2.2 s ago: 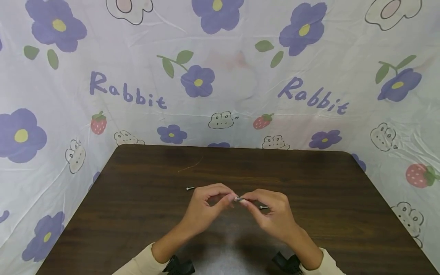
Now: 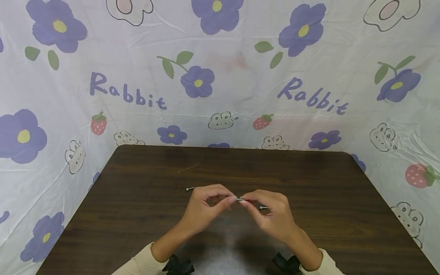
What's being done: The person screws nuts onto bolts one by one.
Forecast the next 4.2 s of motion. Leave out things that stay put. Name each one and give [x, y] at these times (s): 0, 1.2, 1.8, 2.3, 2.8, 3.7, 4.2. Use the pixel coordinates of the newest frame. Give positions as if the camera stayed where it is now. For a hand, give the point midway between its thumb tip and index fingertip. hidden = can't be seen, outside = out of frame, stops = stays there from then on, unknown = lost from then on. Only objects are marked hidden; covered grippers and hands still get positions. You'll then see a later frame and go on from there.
large silver bolt: [239, 199] [237, 198] [238, 199] [234, 201] [231, 216] [229, 233] [229, 233]
large silver nut: hidden [234, 199] [234, 198] [231, 201] [229, 217] [228, 233] [227, 233]
left hand: [236, 194] [232, 192] [237, 193] [233, 195] [233, 210] [230, 225] [230, 225]
right hand: [242, 197] [243, 196] [242, 196] [238, 198] [237, 212] [234, 228] [235, 227]

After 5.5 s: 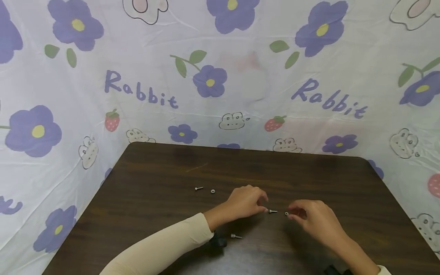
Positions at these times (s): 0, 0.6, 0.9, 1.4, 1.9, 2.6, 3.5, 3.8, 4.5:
slim silver bolt: [272, 212] [272, 211] [272, 211] [272, 210] [266, 201] [249, 195] [245, 184] [246, 180] [249, 179]
small silver nut: [287, 214] [287, 214] [287, 214] [287, 213] [286, 214] hidden [270, 194] [262, 183] [255, 178]
left hand: [266, 200] [270, 205] [270, 206] [267, 204] [264, 196] [248, 188] [244, 179] [244, 176] [247, 174]
right hand: [285, 208] [286, 209] [286, 209] [284, 208] [284, 210] [285, 211] [269, 192] [263, 182] [257, 177]

